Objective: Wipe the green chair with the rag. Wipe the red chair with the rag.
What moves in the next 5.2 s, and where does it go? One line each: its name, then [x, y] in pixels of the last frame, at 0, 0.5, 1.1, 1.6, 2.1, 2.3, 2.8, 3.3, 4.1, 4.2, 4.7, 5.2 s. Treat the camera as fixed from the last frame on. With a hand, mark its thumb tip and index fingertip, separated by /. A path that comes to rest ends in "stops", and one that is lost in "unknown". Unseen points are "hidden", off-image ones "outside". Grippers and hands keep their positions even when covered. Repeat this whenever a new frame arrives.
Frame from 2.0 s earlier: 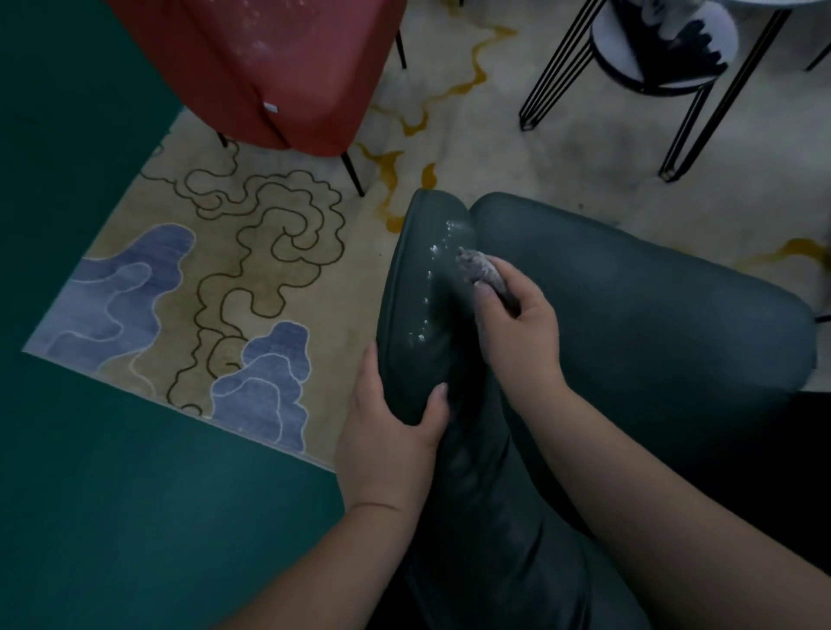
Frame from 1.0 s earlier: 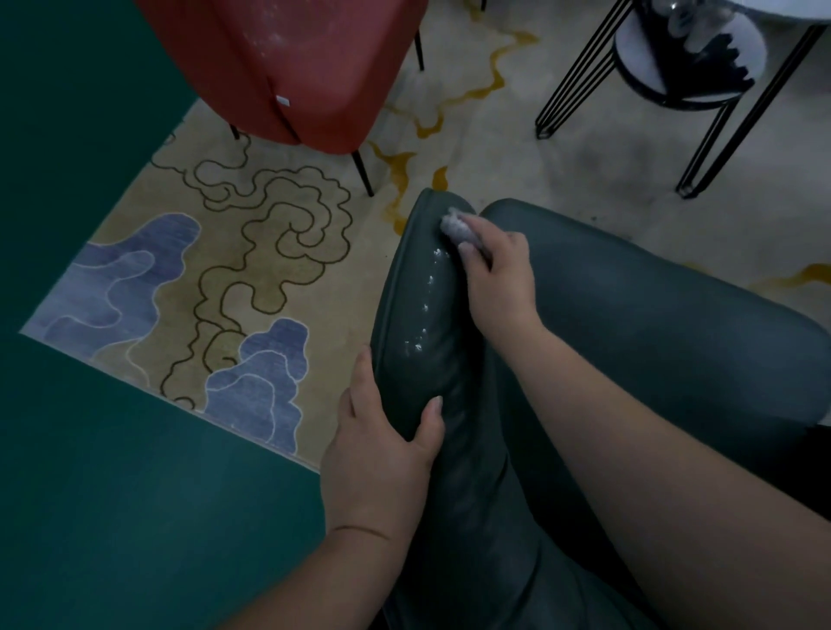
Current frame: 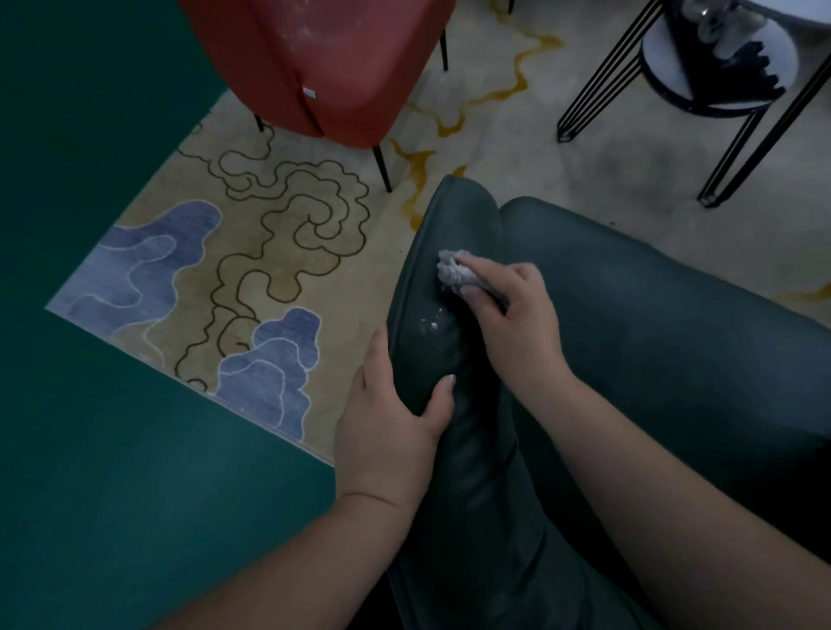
crumpled gray rag: [457, 271] [459, 256] [420, 315] [467, 313] [441, 289] [467, 295] [474, 244] [484, 240] [486, 276] [477, 317] [503, 337] [296, 324]
left hand: [452, 376]/[385, 316] [454, 377]/[384, 319] [458, 380]/[383, 321] [465, 385]/[384, 321] [467, 386]/[385, 319] [466, 381]/[391, 315] [474, 306]/[407, 259] [475, 307]/[411, 267] [432, 277]/[404, 257] [422, 278]/[403, 259] [389, 293]/[372, 268] [181, 386]/[192, 348]
right hand: [465, 283]/[457, 249] [463, 266]/[456, 233] [441, 323]/[419, 300] [479, 326]/[467, 292] [457, 301]/[441, 273] [474, 314]/[469, 282] [478, 257]/[479, 225] [486, 260]/[488, 228] [488, 301]/[485, 266] [482, 341]/[474, 308] [513, 357]/[507, 319] [298, 327]/[294, 289]

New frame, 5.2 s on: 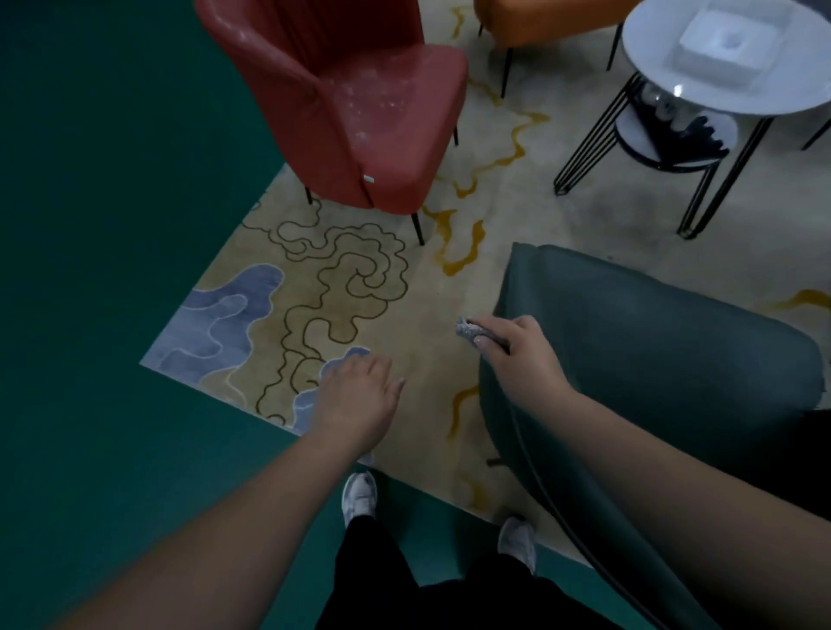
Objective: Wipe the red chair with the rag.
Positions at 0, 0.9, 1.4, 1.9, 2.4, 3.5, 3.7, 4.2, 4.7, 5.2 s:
crumpled gray rag: [473, 331] [362, 176] [386, 80] outside outside outside outside [360, 58] [360, 134] [372, 155]
left hand: [398, 374]/[386, 356] [295, 213]/[295, 195] [330, 115]/[329, 102] [371, 44]/[371, 42] [419, 4]/[410, 5] [356, 39]/[336, 50] [359, 51]/[337, 63] [389, 94]/[377, 113] [394, 142]/[380, 169] [399, 145]/[385, 175]
right hand: [477, 332]/[467, 314] [359, 173]/[356, 168] [386, 80]/[381, 77] outside outside outside [363, 2]/[352, 2] [367, 59]/[354, 62] [365, 133]/[352, 139] [378, 152]/[371, 158]

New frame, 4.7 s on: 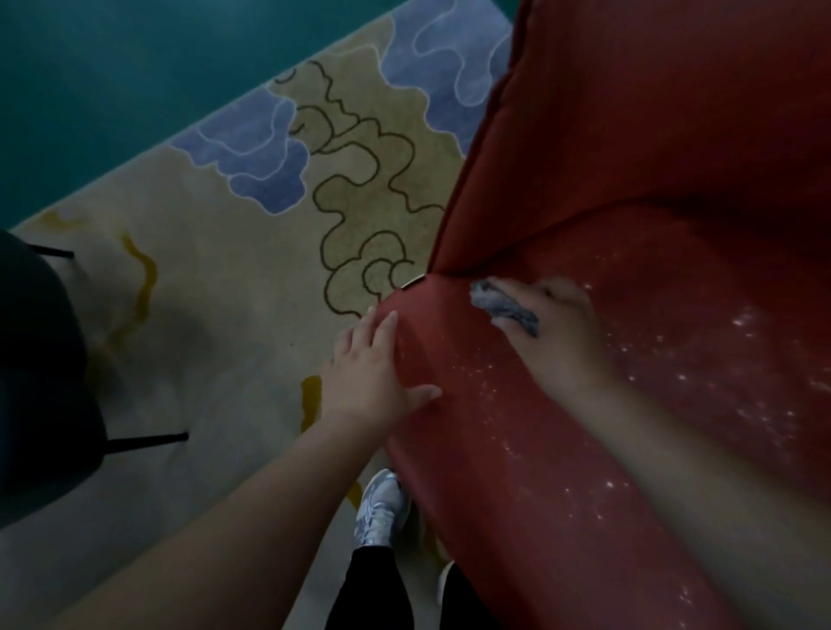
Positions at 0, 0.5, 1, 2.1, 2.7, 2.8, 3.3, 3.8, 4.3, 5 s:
crumpled gray rag: [501, 305] [441, 313] [410, 358] [551, 257] [571, 311] [623, 281] [684, 240] [687, 263] [571, 324] [510, 347]
left hand: [442, 385]/[389, 304] [430, 394]/[378, 312] [421, 400]/[362, 319] [453, 340]/[439, 291] [507, 333]/[497, 296] [516, 328]/[504, 292] [537, 305]/[526, 272] [521, 304]/[526, 271] [458, 321]/[472, 294] [408, 378]/[413, 331]
right hand: [496, 321]/[495, 278] [443, 333]/[433, 304] [415, 368]/[399, 360] [551, 259]/[558, 242] [576, 326]/[565, 300] [631, 289]/[627, 262] [689, 249]/[697, 224] [686, 274]/[690, 250] [568, 344]/[562, 318] [515, 363]/[510, 334]

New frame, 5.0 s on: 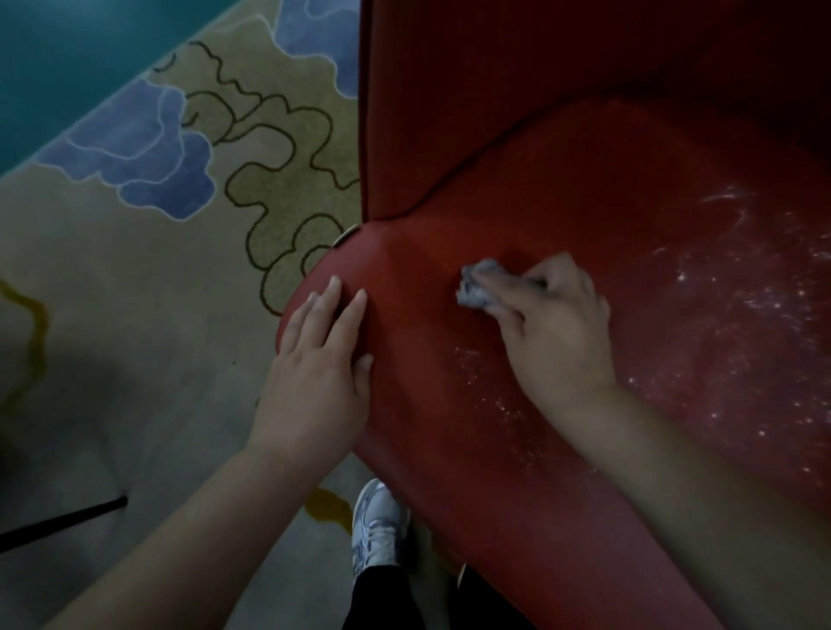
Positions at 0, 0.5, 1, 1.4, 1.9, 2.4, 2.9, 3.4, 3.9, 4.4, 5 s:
crumpled gray rag: [482, 284] [476, 288] [497, 370] [541, 367] [597, 379] [650, 300] [671, 240] [735, 181] [797, 203] [812, 258] outside
left hand: [364, 353]/[358, 292] [355, 366]/[347, 304] [398, 362]/[391, 300] [426, 362]/[422, 299] [483, 358]/[479, 298] [550, 319]/[551, 259] [589, 292]/[590, 235] [629, 253]/[626, 200] [669, 250]/[659, 194] [724, 257]/[716, 197] [749, 264]/[748, 200]
right hand: [492, 303]/[477, 268] [482, 307]/[467, 278] [500, 387]/[478, 368] [540, 388]/[523, 363] [594, 405]/[583, 370] [646, 317]/[644, 284] [672, 256]/[668, 224] [738, 194]/[738, 164] [796, 220]/[798, 189] [801, 284]/[801, 255] outside

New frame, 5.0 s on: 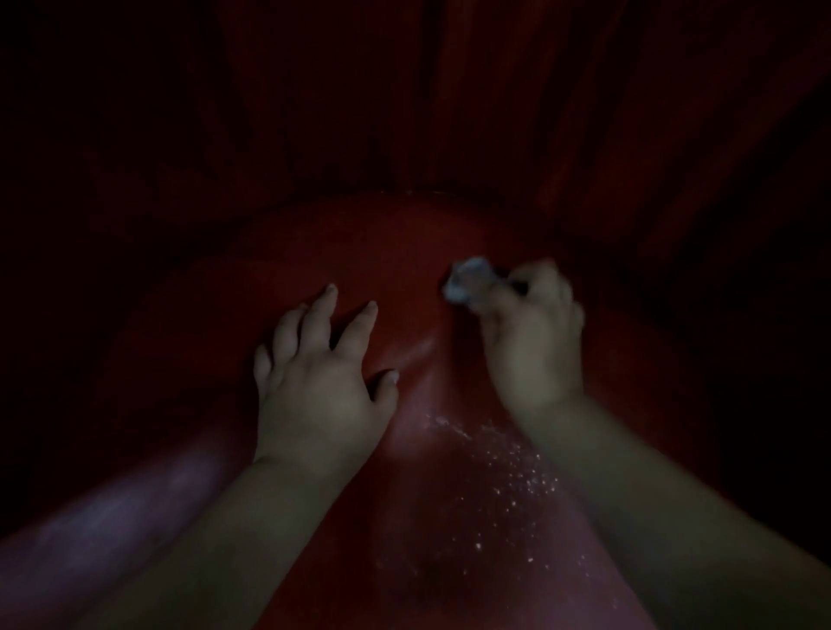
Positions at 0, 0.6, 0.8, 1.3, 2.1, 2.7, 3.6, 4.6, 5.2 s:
crumpled gray rag: [470, 283] [519, 315] [464, 400] [480, 387] [457, 494] [375, 570] outside outside outside
left hand: [395, 372]/[368, 303] [369, 401]/[346, 322] [366, 438]/[342, 354] [349, 479]/[332, 394] [300, 536]/[298, 454] [207, 625]/[187, 526] outside/[142, 619] outside/[272, 594] outside/[400, 547]
right hand: [480, 296]/[466, 266] [507, 334]/[510, 314] [478, 425]/[452, 394] [493, 404]/[479, 374] [469, 520]/[452, 484] [375, 610]/[360, 567] outside outside outside

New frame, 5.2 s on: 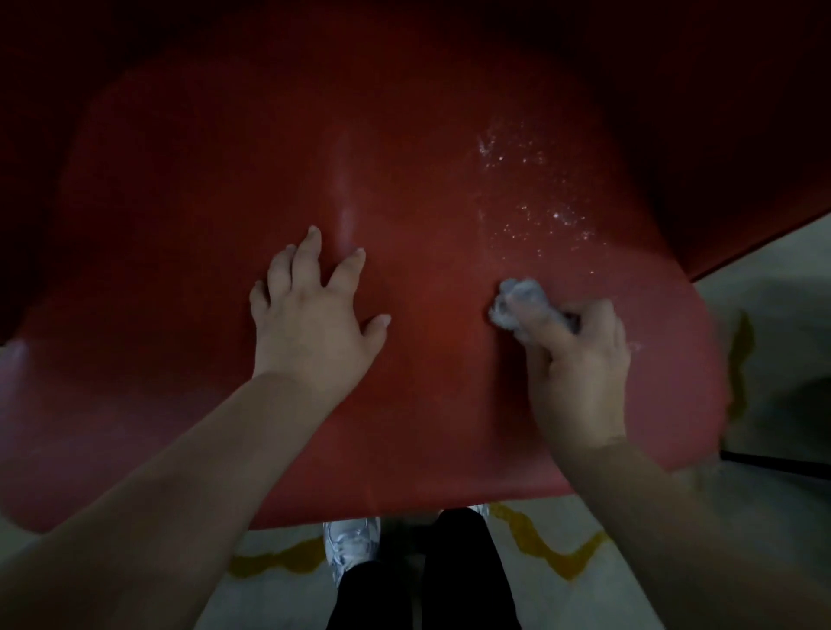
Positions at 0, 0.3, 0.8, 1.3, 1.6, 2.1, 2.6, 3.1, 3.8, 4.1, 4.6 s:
crumpled gray rag: [521, 305] [520, 252] [536, 209] [513, 179] [514, 110] [541, 103] [564, 128] [556, 236] [578, 262] [617, 324] [550, 323]
left hand: [386, 315]/[357, 248] [410, 301]/[383, 235] [423, 250]/[392, 194] [438, 190]/[401, 133] [446, 179]/[410, 122] [454, 181]/[413, 122] [474, 196]/[440, 136] [482, 242]/[457, 175] [466, 305]/[438, 235] [468, 321]/[443, 250] [450, 309]/[434, 245]
right hand: [526, 328]/[509, 294] [529, 268]/[519, 237] [539, 225]/[529, 195] [519, 199]/[504, 165] [522, 129]/[511, 94] [540, 114]/[531, 90] [563, 150]/[545, 126] [555, 261]/[549, 231] [574, 274]/[575, 261] [616, 341]/[613, 309] [540, 346]/[538, 308]

